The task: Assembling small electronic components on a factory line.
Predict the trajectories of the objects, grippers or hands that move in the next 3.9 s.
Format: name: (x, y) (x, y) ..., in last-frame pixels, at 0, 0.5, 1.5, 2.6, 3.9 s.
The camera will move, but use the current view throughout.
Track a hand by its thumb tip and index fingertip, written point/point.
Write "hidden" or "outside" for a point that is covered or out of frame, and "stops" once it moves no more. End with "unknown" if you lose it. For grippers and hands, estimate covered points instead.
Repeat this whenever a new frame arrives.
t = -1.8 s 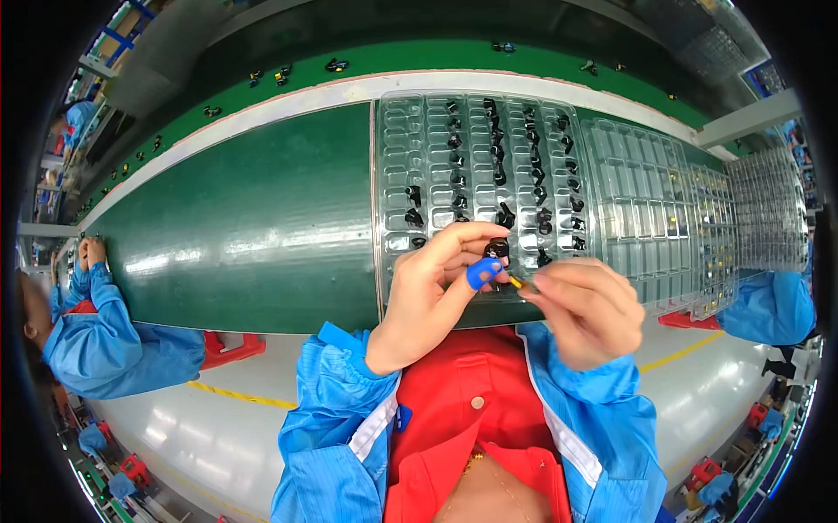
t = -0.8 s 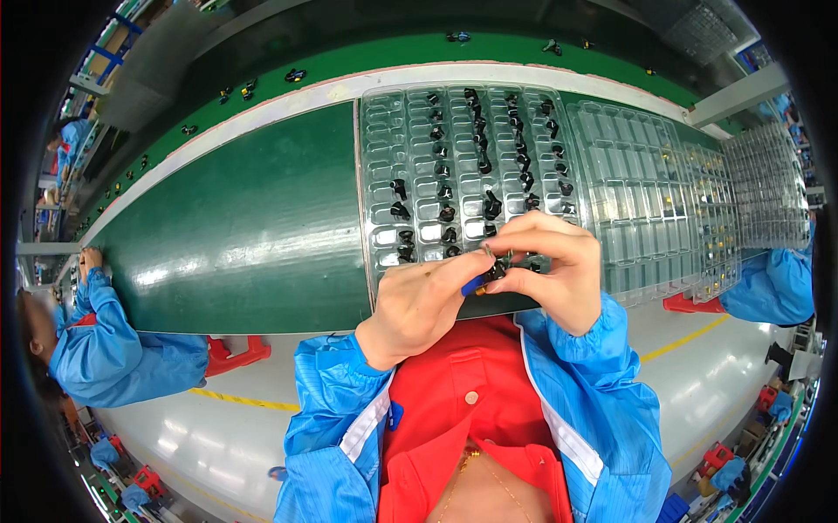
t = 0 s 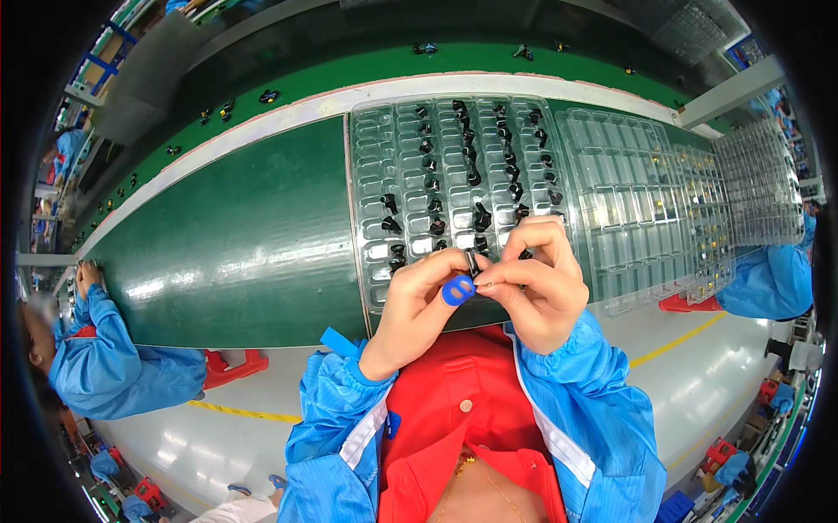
black earbud shell: (473, 267) (479, 262) (479, 264) hidden (264, 93)
black earbud shell: (389, 203) (389, 203) (389, 203) (389, 203) (366, 175)
left hand: (473, 284)/(477, 277) (472, 282)/(477, 263) (473, 280)/(483, 250) (359, 168)/(376, 153) (363, 175)/(371, 169)
right hand: (485, 283)/(487, 274) (497, 271)/(497, 270) (488, 261)/(485, 242) (547, 298)/(547, 260) (575, 99)/(562, 114)

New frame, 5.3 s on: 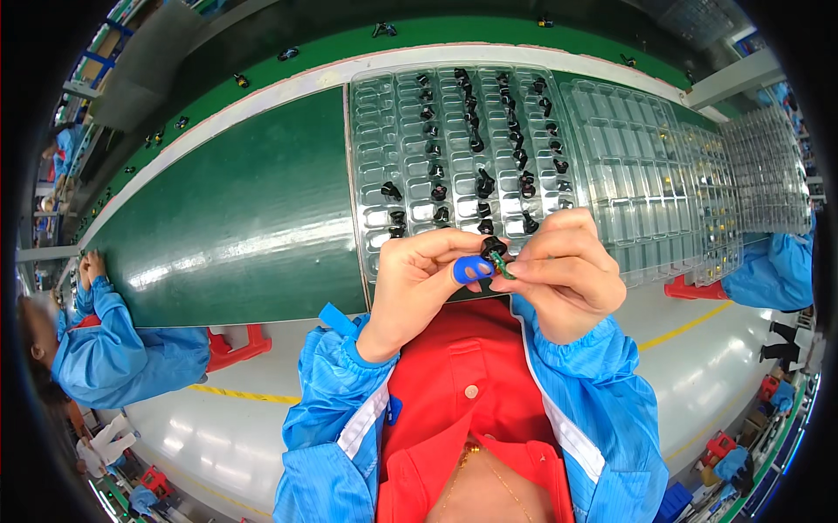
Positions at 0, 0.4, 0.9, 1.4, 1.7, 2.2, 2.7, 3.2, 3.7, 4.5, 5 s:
black earbud shell: (494, 248) (504, 263) (508, 234) (519, 214) (521, 210) (523, 204) (530, 204) (531, 196) (421, 34) (353, 39) (353, 39)
black earbud shell: (390, 191) (390, 191) (390, 191) (390, 191) (390, 191) (390, 191) (390, 191) (390, 191) (390, 191) (390, 191) (420, 155)
small circuit board with yellow battery: (500, 265) (512, 248) hidden hidden hidden (525, 208) hidden hidden hidden hidden hidden
left hand: (484, 263)/(494, 239) (465, 266)/(501, 244) (488, 245)/(510, 228) (516, 242)/(517, 224) (511, 236)/(508, 208) (511, 233)/(515, 203) (522, 236)/(525, 202) (531, 234)/(531, 200) (412, 54)/(418, 37) (410, 160)/(419, 137) (413, 186)/(425, 162)
right hand: (489, 292)/(516, 268) (484, 287)/(482, 231) (517, 256)/(512, 240) (533, 230)/(527, 225) (542, 216)/(536, 207) (531, 225)/(532, 197) (535, 214)/(529, 192) (538, 207)/(535, 185) (632, 261)/(629, 242) (611, 21)/(604, 18) (652, 66)/(642, 62)

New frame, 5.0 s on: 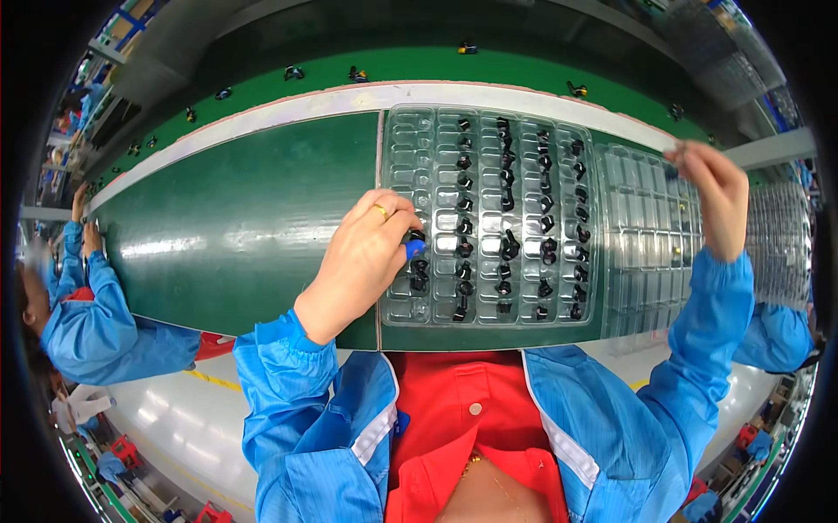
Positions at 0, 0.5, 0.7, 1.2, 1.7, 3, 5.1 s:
black earbud shell: (414, 237) (452, 272) (463, 278) (499, 309) hidden (542, 293) hidden
small circuit board with yellow battery: (678, 152) (546, 308) (524, 298) (500, 307) hidden (549, 305) hidden
left hand: (401, 246)/(419, 225) (433, 265)/(464, 245) (471, 290)/(484, 254) (504, 319)/(504, 238) (497, 332)/(553, 333) (533, 312)/(533, 293) (494, 209)/(515, 182)
right hand: (690, 157)/(679, 147) (562, 313)/(563, 303) (536, 300)/(540, 291) (514, 324)/(517, 311) (502, 315)/(507, 290) (570, 290)/(564, 293) (585, 320)/(594, 284)

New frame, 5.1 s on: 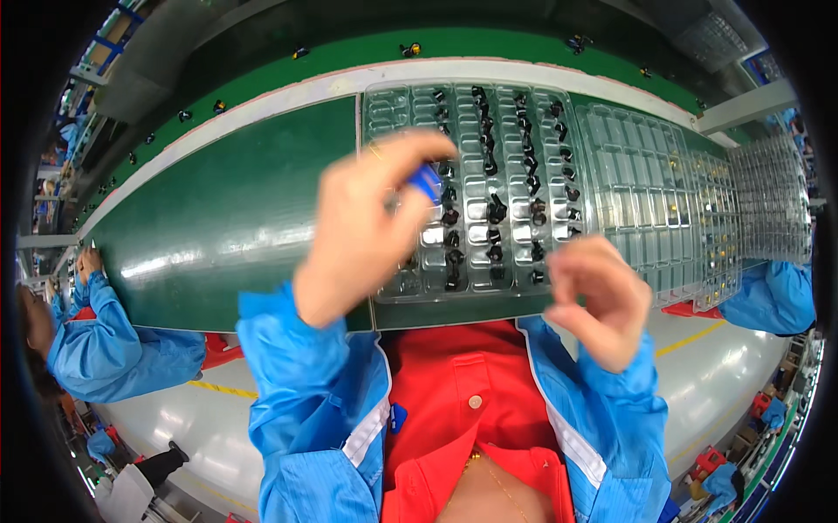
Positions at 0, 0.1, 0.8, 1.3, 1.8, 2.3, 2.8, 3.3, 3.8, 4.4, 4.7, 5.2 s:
black earbud shell: (372, 268) (372, 268) (372, 268) (369, 257) (375, 265) (385, 276) (415, 281) (427, 288) (437, 326) (443, 333) (449, 335) (451, 304)
small circuit board with yellow battery: hidden hidden hidden (607, 4) (612, 295) (453, 292) (447, 288) (441, 284) (455, 321) (454, 339) hidden hidden
left hand: (428, 199)/(447, 166) (343, 78)/(356, 57) (335, 151)/(347, 123) (368, 257)/(380, 242) (371, 268)/(374, 252) (390, 281)/(387, 261) (413, 292)/(416, 286) (413, 302)/(426, 297) (427, 327)/(423, 341) (422, 331)/(422, 346) (420, 308)/(435, 288) (452, 307)/(466, 279)
right hand: (546, 307)/(551, 267) (599, 273)/(598, 244) (561, 27)/(566, 22) (618, 12)/(610, 5) (627, 290)/(628, 283) (465, 298)/(470, 292) unknown

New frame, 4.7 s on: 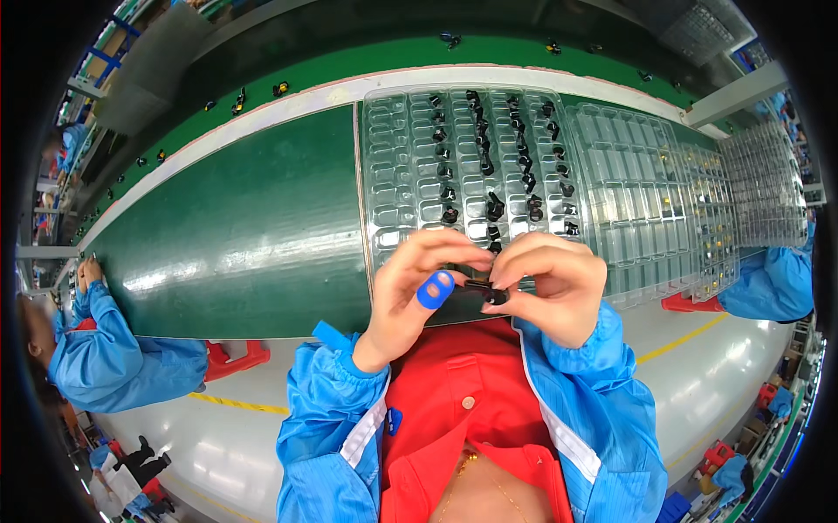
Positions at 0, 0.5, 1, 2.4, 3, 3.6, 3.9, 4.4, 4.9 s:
black earbud shell: (490, 292) (492, 264) (500, 248) (501, 241) (486, 237) (285, 71) (295, 69) (255, 95) (255, 95)
black earbud shell: (414, 261) (414, 261) (414, 261) (414, 261) (414, 261) (414, 261) (414, 261) (407, 258) (384, 240)
left hand: (457, 280)/(469, 267) (486, 281)/(498, 259) (490, 268)/(493, 258) (485, 269)/(490, 243) (490, 267)/(492, 238) (287, 81)/(284, 72) (294, 93)/(292, 72) (401, 272)/(407, 248) (386, 254)/(395, 230)
right hand: (493, 306)/(500, 281) (508, 281)/(505, 268) (523, 257)/(519, 255) (502, 249)/(494, 227) (497, 245)/(494, 219) (599, 118)/(596, 112) (523, 32)/(529, 30) (527, 39)/(525, 27) (592, 140)/(576, 132)

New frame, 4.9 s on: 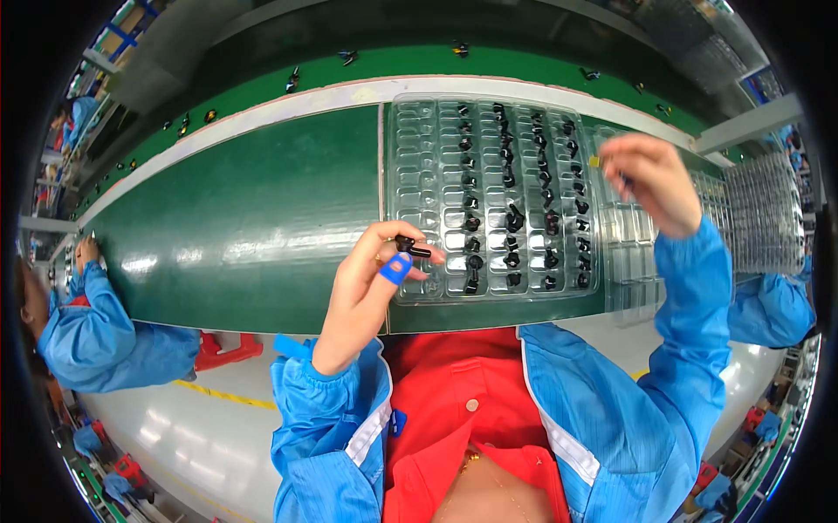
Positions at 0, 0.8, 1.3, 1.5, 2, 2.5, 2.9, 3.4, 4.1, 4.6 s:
black earbud shell: (411, 247) (502, 260) (515, 269) (517, 273) (521, 281) (513, 263) (521, 255) (529, 255) (534, 265) (538, 249)
small circuit board with yellow battery: (600, 162) (519, 285) (520, 284) (521, 283) (524, 271) (527, 265) (530, 260) (533, 254) hidden hidden
left hand: (413, 261)/(422, 237) (498, 272)/(504, 242) (506, 283)/(506, 238) (495, 277)/(498, 231) (488, 282)/(515, 250) (513, 284)/(521, 277) (517, 276)/(517, 266) (506, 278)/(525, 250) (521, 282)/(532, 254) (527, 274)/(532, 249)
right hand: (618, 160)/(601, 151) (531, 304)/(542, 294) (527, 294)/(537, 282) (526, 293)/(536, 278) (515, 299)/(519, 263) (524, 291)/(525, 270) (537, 274)/(530, 272) (538, 263)/(539, 238) (544, 260)/(536, 246) (542, 256)/(544, 232)

